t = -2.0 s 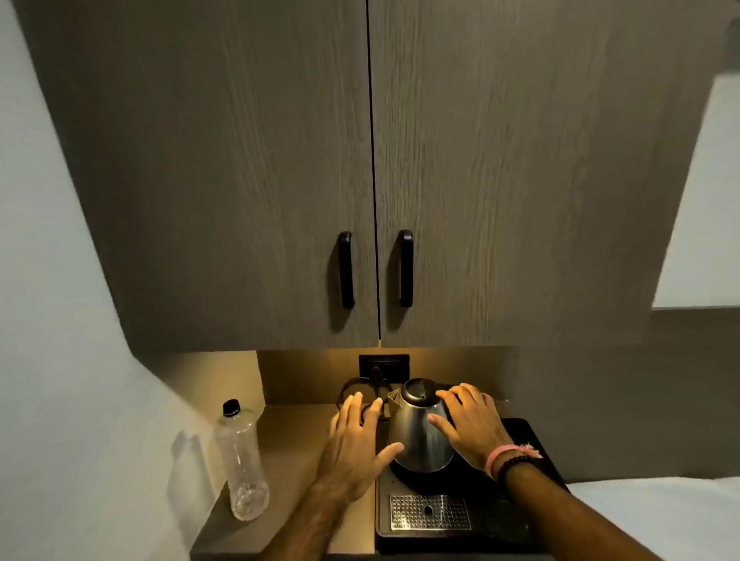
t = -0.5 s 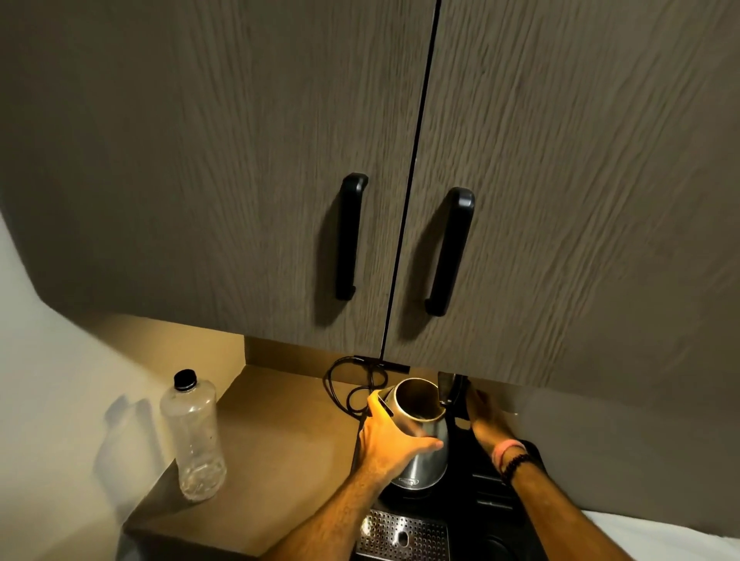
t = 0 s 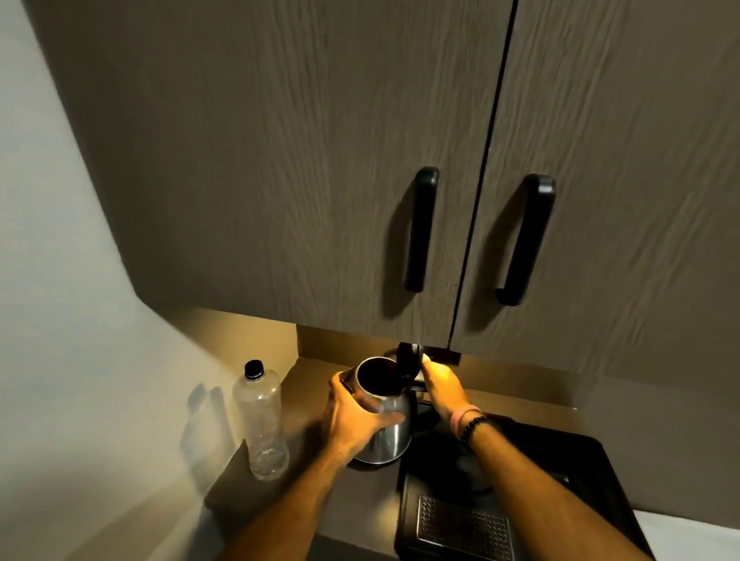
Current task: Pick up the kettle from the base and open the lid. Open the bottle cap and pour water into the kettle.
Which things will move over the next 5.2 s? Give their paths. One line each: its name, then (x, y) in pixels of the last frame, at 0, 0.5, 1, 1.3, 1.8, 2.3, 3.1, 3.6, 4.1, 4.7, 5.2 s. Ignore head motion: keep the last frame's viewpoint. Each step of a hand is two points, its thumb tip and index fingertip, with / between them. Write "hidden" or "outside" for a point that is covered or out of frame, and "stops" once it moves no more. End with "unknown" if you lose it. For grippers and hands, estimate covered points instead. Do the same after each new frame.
stainless steel electric kettle: (382, 414) (350, 442) stops
clear plastic water bottle: (262, 423) (262, 423) (262, 423) (262, 423) (262, 423) (262, 423) (260, 421) (280, 437) (256, 430) (255, 429) (258, 441)
black bottle cap: (254, 369) (254, 369) (252, 369) (250, 369) (250, 362) (295, 484) stops
left hand: (406, 419)/(350, 375) (373, 447)/(311, 404) (264, 368)/(258, 365) (263, 363)/(253, 355) (277, 364)/(250, 354) (297, 490)/(292, 472) (290, 411)/(234, 392) (311, 444)/(295, 379) (295, 445)/(297, 384) (294, 442)/(296, 383) (298, 452)/(293, 387)
right hand: (419, 354)/(409, 372) (377, 375)/(379, 409) (375, 381)/(385, 370) (373, 377)/(385, 373) (375, 379)/(380, 376) (375, 379)/(386, 373) (375, 384)/(395, 365) stops

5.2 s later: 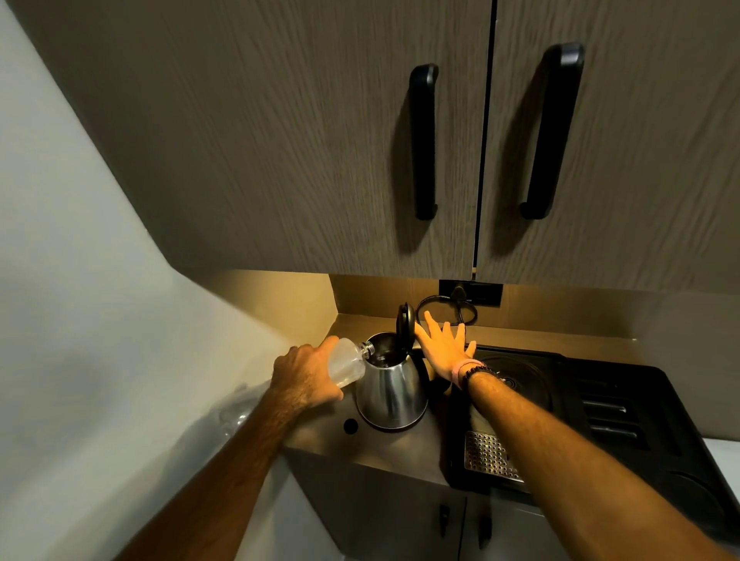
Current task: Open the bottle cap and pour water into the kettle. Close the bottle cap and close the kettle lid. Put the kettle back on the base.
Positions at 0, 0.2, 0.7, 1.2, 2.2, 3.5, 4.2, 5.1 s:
stainless steel electric kettle: (390, 384) (390, 384) (390, 384) (390, 384) (390, 384) (390, 384) (392, 384) (507, 364)
clear plastic water bottle: (298, 386) (315, 375) (311, 368) stops
black bottle cap: (350, 426) (350, 426) (350, 426) (350, 426) (294, 319) stops
left hand: (345, 397)/(333, 339) (348, 384)/(318, 336) (335, 359)/(290, 344) (343, 412)/(317, 409) (305, 317)/(294, 313) (364, 338)/(346, 309) (409, 396)/(345, 344) (531, 375)/(459, 313)
right hand: (410, 329)/(428, 314) (410, 329)/(428, 314) (411, 325)/(428, 313) (410, 328)/(427, 314) (410, 324)/(426, 314) (400, 327)/(419, 321) (418, 364)/(421, 352) (544, 346)/(546, 335)

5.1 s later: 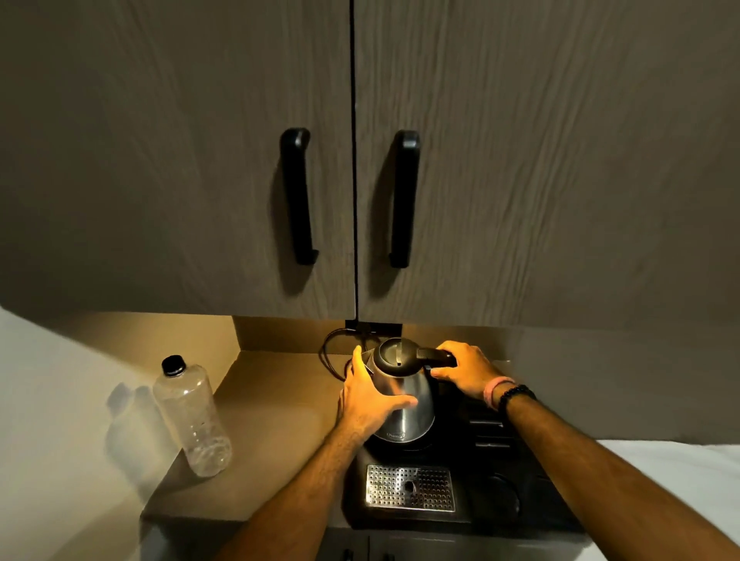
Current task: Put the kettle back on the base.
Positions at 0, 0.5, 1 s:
stainless steel electric kettle: (401, 392) (415, 395) (415, 399)
left hand: (420, 401)/(358, 345) (433, 407)/(371, 349) (419, 401)/(375, 336)
right hand: (432, 373)/(434, 363) (451, 377)/(452, 359) (453, 386)/(468, 356)

